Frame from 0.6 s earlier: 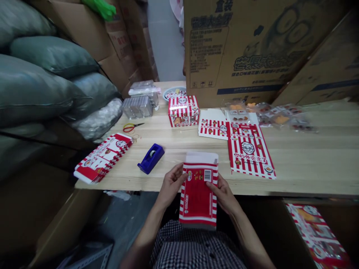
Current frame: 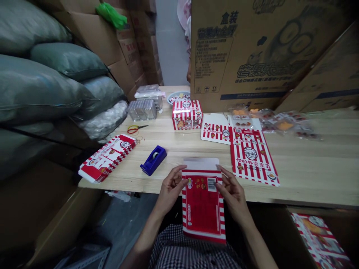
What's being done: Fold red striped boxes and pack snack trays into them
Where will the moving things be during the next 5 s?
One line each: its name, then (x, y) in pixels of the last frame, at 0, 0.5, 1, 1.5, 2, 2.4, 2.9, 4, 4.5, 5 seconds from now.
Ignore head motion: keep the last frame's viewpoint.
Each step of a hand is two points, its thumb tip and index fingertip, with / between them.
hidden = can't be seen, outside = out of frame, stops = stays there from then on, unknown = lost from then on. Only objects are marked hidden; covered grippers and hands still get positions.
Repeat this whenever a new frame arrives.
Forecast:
red striped snack box: (203, 202) (198, 210) (195, 217) (193, 214) (193, 219) (194, 219) (194, 217) (197, 218) stops
left hand: (187, 180)/(185, 167) (185, 179)/(185, 180) (182, 185)/(182, 190) (182, 183)/(184, 176) (181, 187)/(185, 183) (187, 187)/(191, 182) (187, 186)/(191, 183) (193, 186)/(195, 185) (192, 187)/(195, 188) (191, 193)/(201, 185)
right hand: (219, 184)/(219, 168) (208, 185)/(208, 180) (206, 186)/(207, 190) (203, 184)/(203, 170) (201, 186)/(197, 183) (202, 187)/(197, 180) (201, 186)/(198, 182) (204, 186)/(201, 183) (207, 187)/(201, 186) (211, 193)/(203, 184)

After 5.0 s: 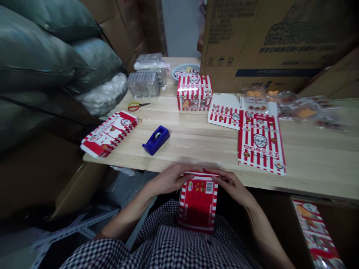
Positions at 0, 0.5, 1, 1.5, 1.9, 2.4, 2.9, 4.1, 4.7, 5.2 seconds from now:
red striped snack box: (198, 202) (193, 203) (193, 196) (196, 195) (197, 197) (195, 192) (195, 192) (193, 194) (197, 184) (198, 156)
left hand: (193, 176)/(204, 169) (185, 178)/(193, 175) (186, 185)/(196, 181) (186, 187)/(196, 186) (186, 190)/(197, 190) (189, 176)/(196, 170) (191, 173)/(196, 166) (149, 143)/(146, 147) (144, 151)/(143, 154) (191, 154)/(189, 142)
right hand: (214, 177)/(206, 168) (209, 184)/(202, 177) (203, 183)/(201, 178) (210, 186)/(204, 178) (209, 190)/(201, 180) (206, 179)/(200, 175) (207, 172)/(201, 169) (205, 170)/(202, 167) (216, 163)/(215, 158) (208, 165)/(202, 162)

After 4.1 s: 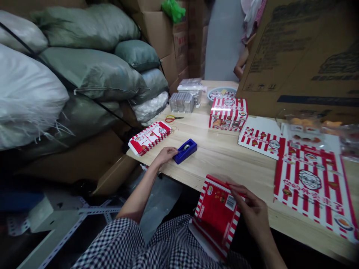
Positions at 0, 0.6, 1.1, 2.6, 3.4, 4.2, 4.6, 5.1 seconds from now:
red striped snack box: (216, 214) (218, 205) (234, 180) (229, 182) (239, 167) hidden hidden (246, 171)
clear wrapped snack tray: (306, 132) (306, 132) (306, 132) (306, 132) (306, 132) (308, 128) (342, 127) outside
left hand: (180, 152)/(176, 154) (174, 157)/(172, 160) (223, 170)/(221, 159) (223, 172)/(224, 170) (223, 169)/(226, 158) unknown
right hand: (232, 193)/(229, 189) (247, 188)/(246, 183) (238, 187)/(233, 181) (251, 179)/(252, 175) (278, 194)/(283, 188) (293, 134)/(297, 130) outside outside

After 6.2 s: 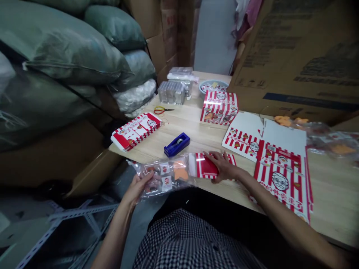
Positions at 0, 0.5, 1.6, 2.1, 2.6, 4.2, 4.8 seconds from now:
red striped snack box: (212, 165) (213, 186) (213, 186) (214, 184) (212, 184) (247, 169) (225, 165)
clear wrapped snack tray: (164, 176) (167, 185) (171, 183) (174, 185) (178, 186) (247, 163) (225, 158)
left hand: (156, 173)/(156, 170) (163, 173)/(162, 170) (165, 173)/(162, 170) (166, 178)/(166, 173) (178, 179)/(178, 175) (229, 159)/(225, 141) (206, 152)/(211, 147)
right hand: (213, 184)/(204, 153) (217, 205)/(202, 171) (215, 204)/(202, 173) (212, 203)/(202, 171) (212, 202)/(202, 172) (262, 169)/(263, 153) (234, 158)/(231, 156)

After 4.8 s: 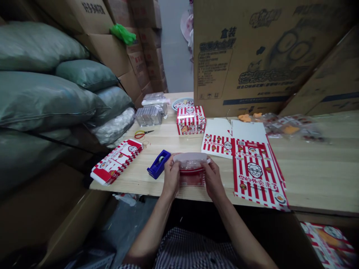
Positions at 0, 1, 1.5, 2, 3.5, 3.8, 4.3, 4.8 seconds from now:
red striped snack box: (191, 170) (191, 170) (192, 168) (201, 220) (200, 223) (200, 222) (200, 224) (201, 225)
left hand: (180, 164)/(184, 158) (178, 161)/(182, 156) (183, 162)/(185, 156) (192, 193)/(194, 187) (196, 191)/(199, 189) (197, 190)/(200, 188) (193, 200)/(200, 192) (194, 198)/(199, 193)
right hand: (202, 162)/(200, 161) (213, 162)/(202, 157) (204, 162)/(199, 160) (214, 192)/(213, 189) (206, 192)/(200, 187) (206, 190)/(203, 190) (211, 200)/(203, 192) (212, 199)/(205, 194)

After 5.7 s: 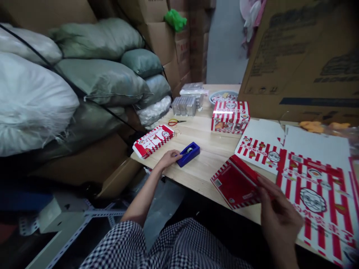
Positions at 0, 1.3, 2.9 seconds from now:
red striped snack box: (238, 183) (227, 173) (256, 189)
left hand: (184, 157)/(179, 157) (229, 176)/(218, 158) (248, 204)/(251, 201)
right hand: (261, 192)/(261, 180) (236, 185)/(233, 184) (298, 214)/(298, 190)

